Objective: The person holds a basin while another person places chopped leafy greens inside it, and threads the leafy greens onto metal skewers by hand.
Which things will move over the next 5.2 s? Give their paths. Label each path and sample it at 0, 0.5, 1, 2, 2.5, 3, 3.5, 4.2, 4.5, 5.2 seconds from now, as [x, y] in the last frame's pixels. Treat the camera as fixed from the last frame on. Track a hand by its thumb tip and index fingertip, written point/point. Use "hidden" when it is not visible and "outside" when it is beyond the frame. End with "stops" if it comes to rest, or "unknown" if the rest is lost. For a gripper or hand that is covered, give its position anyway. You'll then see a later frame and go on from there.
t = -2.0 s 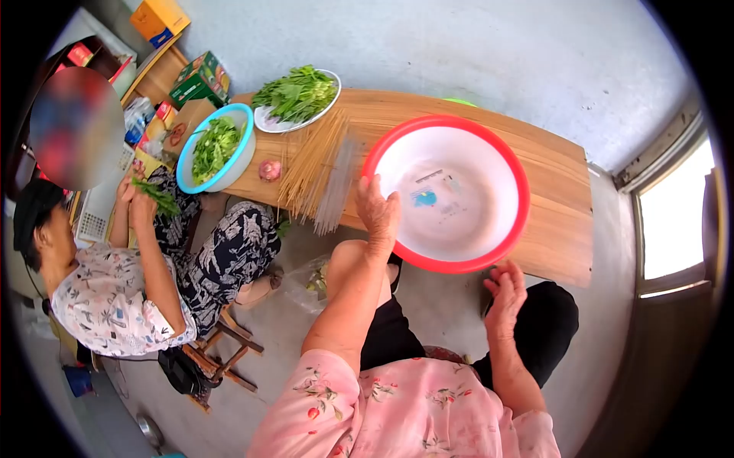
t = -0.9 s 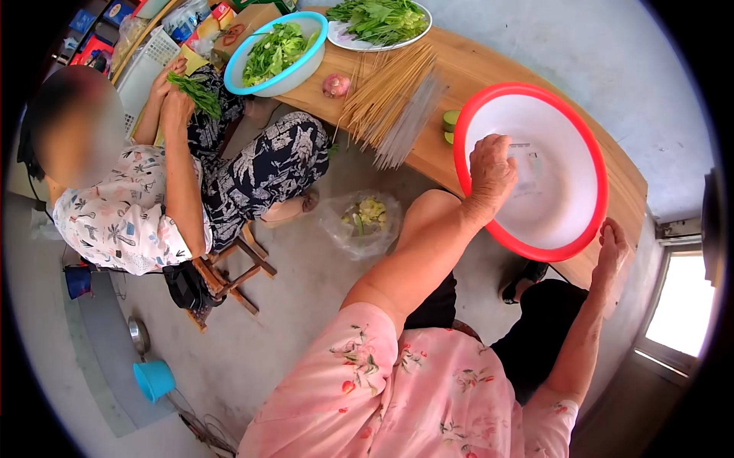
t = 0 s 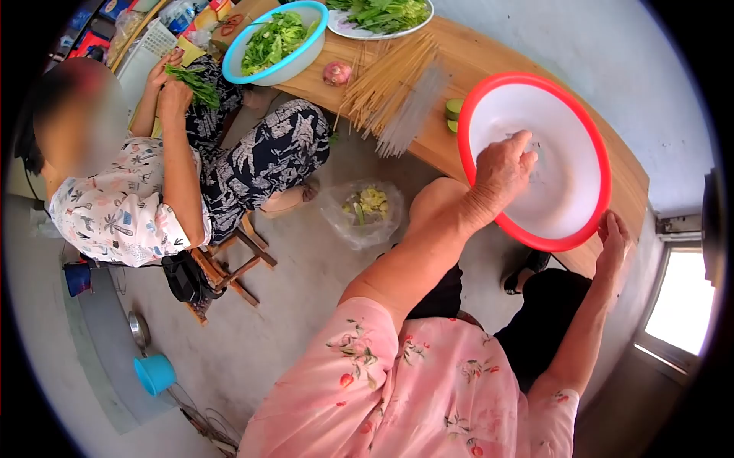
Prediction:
clear plastic bag of vegetable scraps: [362, 211] [362, 211] [362, 211] [364, 203] [372, 205] [372, 216] [372, 226] [373, 217] [373, 221] [372, 223]
left hand: [529, 156]/[528, 136] [364, 199]/[363, 194] [352, 226]/[340, 216] [383, 224]/[374, 222] [390, 228]/[389, 235] [389, 244]/[388, 245] [373, 250]/[373, 250] [393, 224]/[395, 232] [384, 239]/[383, 238] [407, 235]/[402, 232]
right hand: [612, 213]/[607, 210] [611, 218]/[607, 214] [609, 219]/[605, 214] [607, 225]/[603, 220] [607, 224]/[603, 221] [606, 222]/[602, 220] [606, 222]/[603, 220] [604, 223]/[592, 227] stops

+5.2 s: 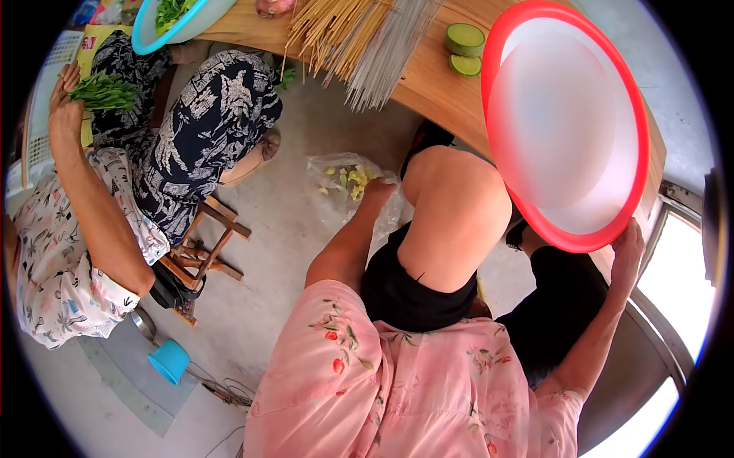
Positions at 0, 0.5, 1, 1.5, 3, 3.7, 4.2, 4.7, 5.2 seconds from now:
clear plastic bag of vegetable scraps: [350, 187] [340, 199] [348, 191] [351, 186] [341, 169] [332, 154] [335, 156] [341, 157] [350, 162]
left hand: [394, 187]/[387, 182] [360, 212]/[357, 200] [357, 193]/[355, 179] [354, 225]/[352, 223] [387, 160]/[375, 143] [326, 197]/[324, 192] [307, 192]/[293, 187] [327, 187]/[327, 187] [322, 212]/[314, 205]

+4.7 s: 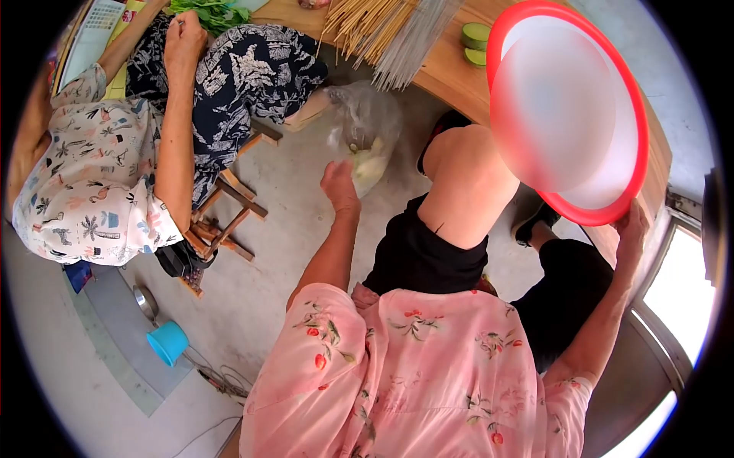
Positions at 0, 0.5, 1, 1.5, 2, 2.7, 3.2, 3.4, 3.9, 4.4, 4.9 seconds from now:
clear plastic bag of vegetable scraps: [364, 137] [371, 143] [371, 147] [378, 143] stops
left hand: [349, 162]/[349, 162] [342, 184]/[335, 180] [334, 194]/[331, 192] [377, 208]/[365, 179] [569, 126]/[570, 101] [566, 127]/[565, 114] [563, 122]/[560, 110] [568, 128]/[563, 118] [572, 130]/[569, 125] [568, 110]/[564, 104] [568, 105]/[562, 98]
right hand: [635, 200]/[621, 201] [634, 195]/[620, 200] [632, 201]/[617, 204] [628, 203]/[618, 199] [622, 216]/[615, 206] [631, 207]/[630, 197] [636, 209]/[631, 200] [635, 210]/[629, 202] [636, 211]/[630, 202] [646, 197]/[638, 189] [651, 193]/[644, 185]

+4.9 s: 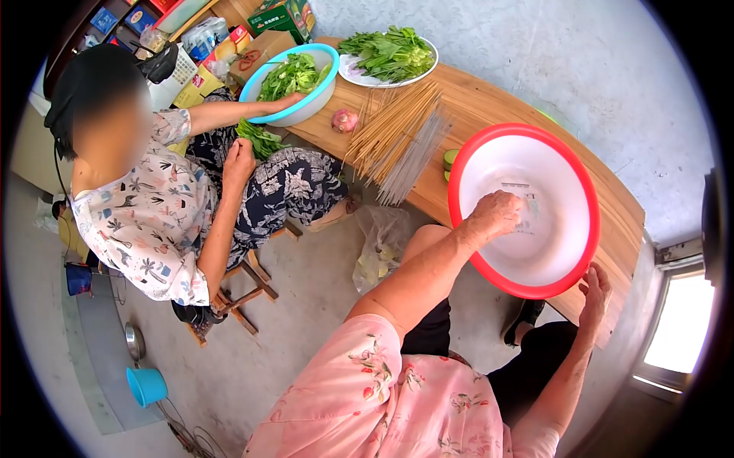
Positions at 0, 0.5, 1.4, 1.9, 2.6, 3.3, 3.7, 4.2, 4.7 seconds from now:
white basin with red rim: [524, 210] [524, 210] [524, 210] [524, 210] [524, 210] [524, 210] [515, 225] [508, 219] [530, 228]
left hand: [514, 219]/[510, 215] [515, 222]/[511, 219] [512, 228]/[509, 224] [512, 237]/[509, 233] [509, 240]/[507, 236] [506, 242]/[501, 237] [496, 214]/[495, 192] [469, 202]/[466, 191] [484, 216]/[485, 201]
right hand: [593, 267]/[590, 262] [592, 269]/[588, 263] [586, 274]/[583, 268] [582, 282]/[579, 276] [579, 286]/[577, 278] [582, 290]/[581, 283] [598, 303]/[597, 299] [600, 314]/[598, 312] [592, 307]/[590, 303]

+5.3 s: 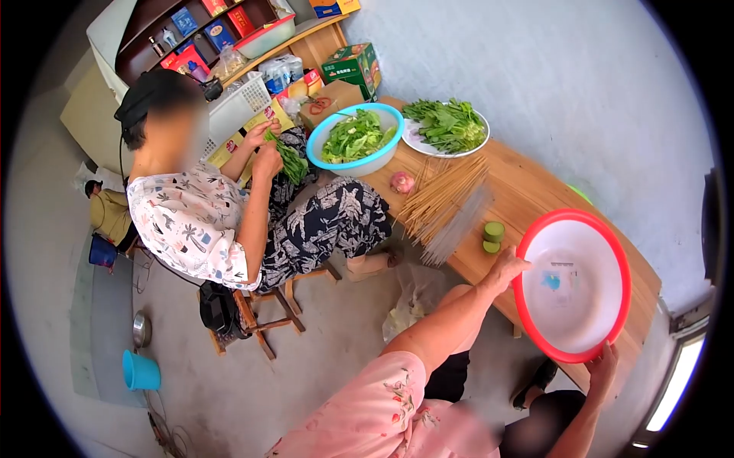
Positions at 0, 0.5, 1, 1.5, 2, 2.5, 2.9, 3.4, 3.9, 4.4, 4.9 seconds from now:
left hand: [531, 266]/[530, 259] [526, 260]/[527, 257] [529, 257]/[529, 253] [534, 249]/[536, 245] stops

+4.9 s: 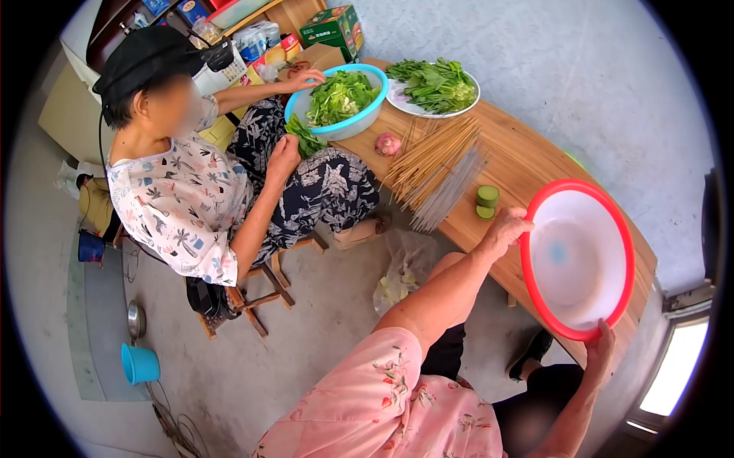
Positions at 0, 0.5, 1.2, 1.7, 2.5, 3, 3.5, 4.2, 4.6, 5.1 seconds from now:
white basin with red rim: [577, 260] [577, 260] [577, 259] [577, 257] [576, 258] [578, 258] [581, 267] [565, 257] [560, 261] [559, 268]

